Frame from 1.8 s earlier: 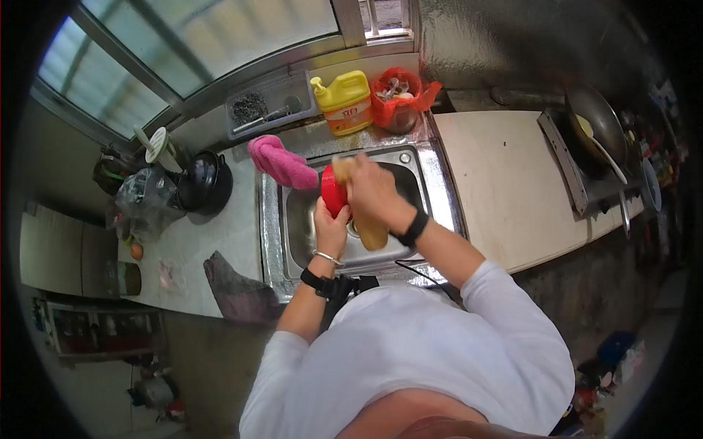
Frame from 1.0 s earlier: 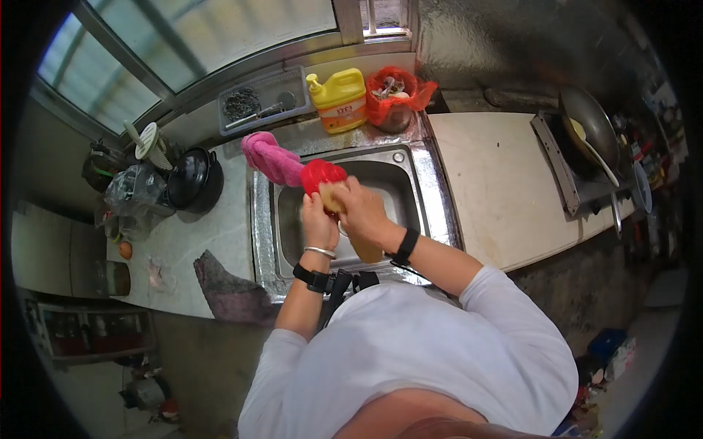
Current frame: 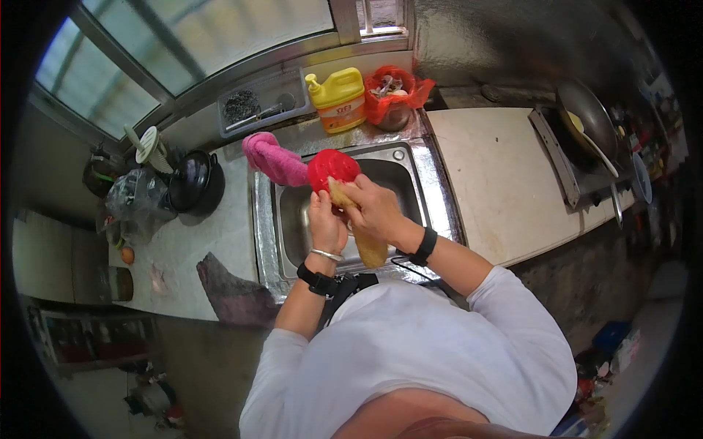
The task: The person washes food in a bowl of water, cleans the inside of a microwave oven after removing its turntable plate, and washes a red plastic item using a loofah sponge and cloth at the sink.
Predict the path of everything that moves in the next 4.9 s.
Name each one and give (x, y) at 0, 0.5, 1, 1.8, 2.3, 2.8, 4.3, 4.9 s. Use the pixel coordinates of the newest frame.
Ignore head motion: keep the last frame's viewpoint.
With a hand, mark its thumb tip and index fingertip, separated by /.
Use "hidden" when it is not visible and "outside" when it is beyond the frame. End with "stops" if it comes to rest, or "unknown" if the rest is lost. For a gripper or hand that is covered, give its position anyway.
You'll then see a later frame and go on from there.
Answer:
red perforated plastic lid: (332, 172) (323, 172) (322, 178) (331, 192) (336, 192) (324, 183) (323, 189) (331, 194)
long tan loofah sponge: (361, 226) (383, 231) (363, 214) (369, 213) (374, 223) (367, 214) (360, 221) (365, 220)
left hand: (320, 188)/(328, 175) (292, 175)/(307, 157) (313, 180)/(323, 168) (337, 195)/(342, 189) (340, 193)/(344, 182) (319, 181)/(330, 176) (323, 192)/(329, 194) (329, 199)/(332, 202)
right hand: (346, 204)/(341, 189) (371, 206)/(363, 193) (346, 200)/(343, 179) (338, 180)/(345, 177) (351, 201)/(350, 183) (342, 198)/(345, 180) (333, 193)/(341, 190) (340, 190)/(344, 194)

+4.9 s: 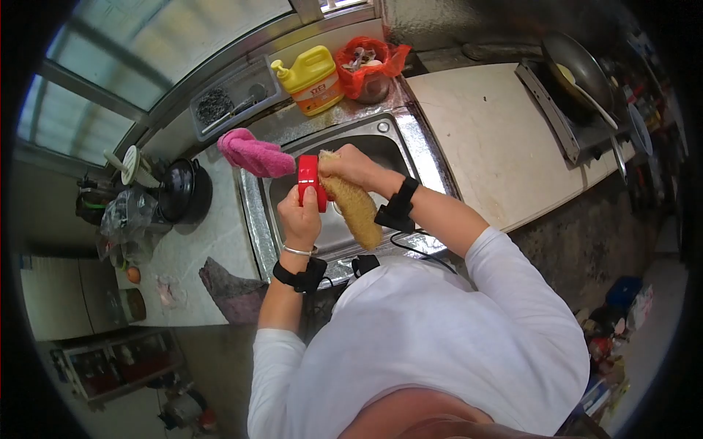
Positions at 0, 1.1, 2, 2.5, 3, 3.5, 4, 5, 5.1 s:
red perforated plastic lid: (311, 181) (323, 179) (308, 184) (331, 220) (328, 204) (318, 199) (318, 193) (321, 205) (324, 211)
long tan loofah sponge: (351, 202) (363, 200) (352, 209) (368, 188) (372, 191) (364, 207) (364, 184) (361, 195) (345, 193)
left hand: (309, 186)/(315, 188) (329, 191)/(327, 181) (323, 208)/(316, 178) (330, 219)/(326, 184) (323, 226)/(320, 185) (316, 224)/(311, 180) (321, 195)/(315, 175) (323, 198)/(319, 189) (329, 205)/(324, 189)
right hand: (320, 175)/(327, 178) (332, 156)/(332, 165) (322, 188)/(330, 176) (322, 194)/(321, 187) (334, 184)/(329, 171) (332, 172)/(324, 162) (329, 174)/(319, 159) (327, 190)/(315, 175) (326, 197)/(314, 181)

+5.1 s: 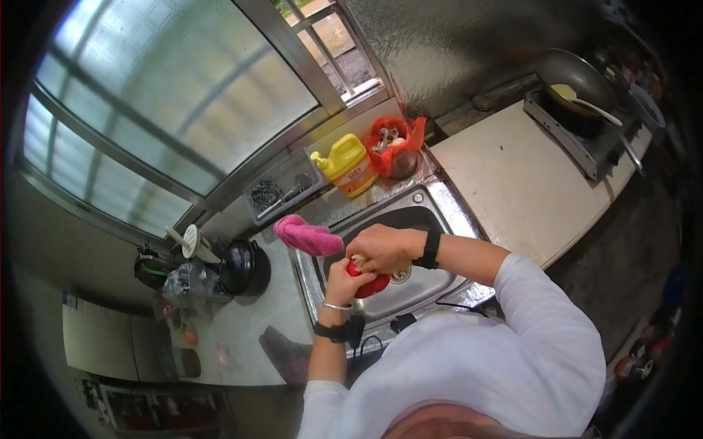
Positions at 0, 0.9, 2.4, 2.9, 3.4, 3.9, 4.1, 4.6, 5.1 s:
red perforated plastic lid: (369, 280) (371, 285) (358, 254) (353, 258) (370, 273) (374, 275) (374, 275) (359, 260) (358, 247)
long tan loofah sponge: (384, 263) (401, 273) (398, 274) (389, 289) (400, 230) (407, 235) (402, 241) (398, 284) (390, 274)
left hand: (373, 275)/(367, 262) (378, 277)/(368, 268) (349, 250)/(350, 240) (347, 256)/(347, 246) (357, 261)/(367, 254) (344, 261)/(365, 255) (342, 261)/(365, 253) (329, 262)/(347, 248) (331, 257)/(352, 252)
right hand: (368, 268)/(358, 256) (371, 277)/(363, 265) (376, 238)/(372, 228) (377, 256)/(373, 245) (374, 263)/(370, 263) (379, 263)/(374, 266) (374, 266)/(372, 264) (380, 249)/(380, 247) (355, 270)/(355, 264)

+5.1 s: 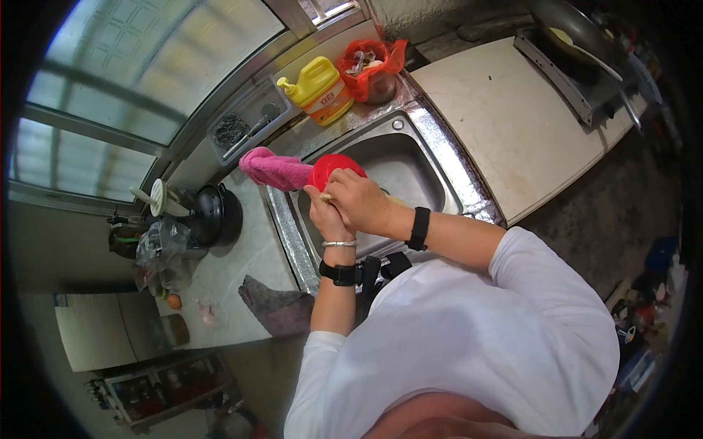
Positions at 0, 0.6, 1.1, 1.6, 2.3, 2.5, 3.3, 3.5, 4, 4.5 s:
red perforated plastic lid: (335, 176) (329, 186) (327, 192) (339, 197) (328, 193) (363, 168) (360, 188) (359, 186) (350, 177) (358, 170)
long tan loofah sponge: (373, 205) (385, 192) (371, 208) (367, 198) (358, 194) (364, 189) (391, 169) (396, 194) (388, 193) (409, 184)
left hand: (304, 189)/(328, 182) (308, 189)/(327, 174) (316, 189)/(330, 177) (313, 186)/(333, 177) (306, 187)/(321, 174) (314, 168)/(335, 154) (350, 174)/(347, 163) (347, 179)/(345, 165) (357, 193)/(354, 175) (362, 199)/(365, 197)
right hand: (333, 202)/(333, 194) (342, 199)/(343, 190) (332, 192)/(341, 168) (358, 202)/(342, 177) (348, 194)/(343, 176) (362, 224)/(355, 218) (347, 163)/(356, 157) (363, 148)/(370, 144) (353, 152)/(356, 151) (378, 155)/(373, 152)

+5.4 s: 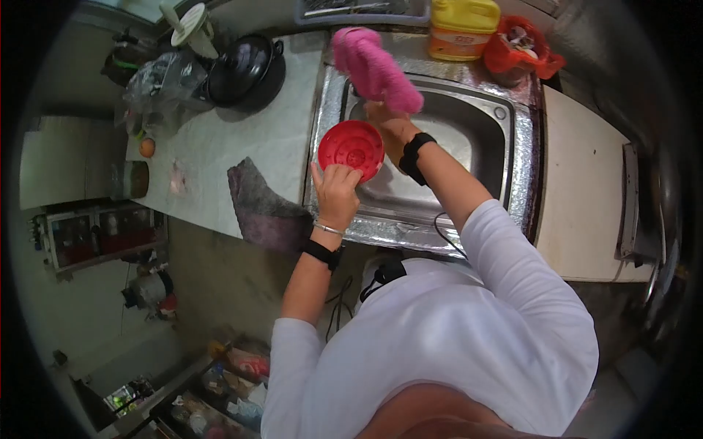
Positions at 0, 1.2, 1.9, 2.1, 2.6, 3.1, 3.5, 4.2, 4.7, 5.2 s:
red perforated plastic lid: (351, 153) (348, 131) (411, 142) (400, 138) (399, 135) (408, 138) (403, 139) (399, 157) (409, 150) (409, 136)
long tan loofah sponge: (390, 143) (408, 131) (426, 141) (420, 147) (423, 157) (427, 157) (424, 150) (433, 139) (425, 134) (435, 146)
left hand: (350, 182)/(358, 173) (348, 155)/(347, 145) (419, 144)/(418, 131) (407, 147)/(406, 132) (409, 151)/(408, 133) (403, 160)/(407, 144) (405, 154)/(407, 138) (406, 155)/(408, 141) (412, 161)/(412, 142) (414, 152)/(414, 132)
right hand: (362, 105)/(367, 96) (361, 112)/(358, 100) (422, 113)/(425, 109) (418, 108)/(423, 105) (413, 121)/(421, 116) (421, 113)/(424, 118) (411, 112)/(411, 112) (402, 141)/(403, 123) (418, 135)/(422, 118) (420, 135)/(422, 127)

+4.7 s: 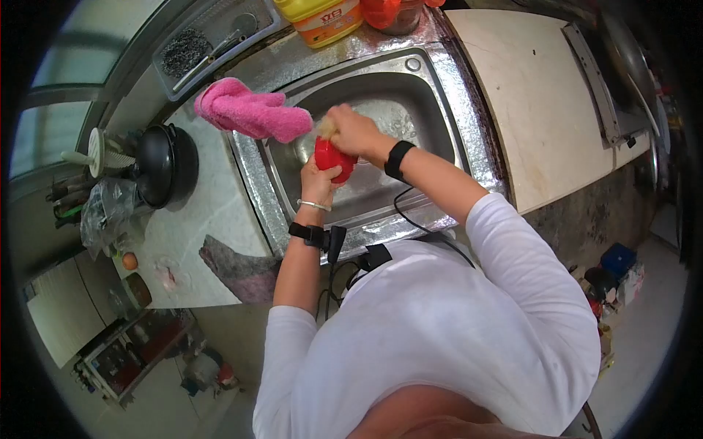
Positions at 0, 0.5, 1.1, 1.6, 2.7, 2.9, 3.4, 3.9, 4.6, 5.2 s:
red perforated plastic lid: (334, 158) (326, 145) (334, 159) (332, 151) (319, 142) (319, 134) (322, 136) (331, 144) (328, 144) (327, 135)
long tan loofah sponge: (341, 134) (353, 143) (372, 150) (370, 154) (361, 164) (355, 179) (358, 171) (363, 159) (359, 140) (361, 183)
left hand: (341, 167)/(334, 148) (338, 159)/(329, 138) (340, 171)/(336, 153) (339, 157)/(331, 141) (317, 144)/(311, 130) (316, 137)/(313, 128) (319, 142)/(318, 131) (334, 148)/(329, 138) (330, 149)/(324, 137) (327, 141)/(323, 129)
right hand: (334, 140)/(330, 120) (332, 143)/(331, 132) (340, 129)/(333, 129) (340, 119)/(331, 126) (343, 124)/(340, 127) (330, 146)/(340, 136) (335, 142)/(341, 134) (339, 116)/(345, 118) (334, 131)/(337, 127) (332, 142)/(340, 143)

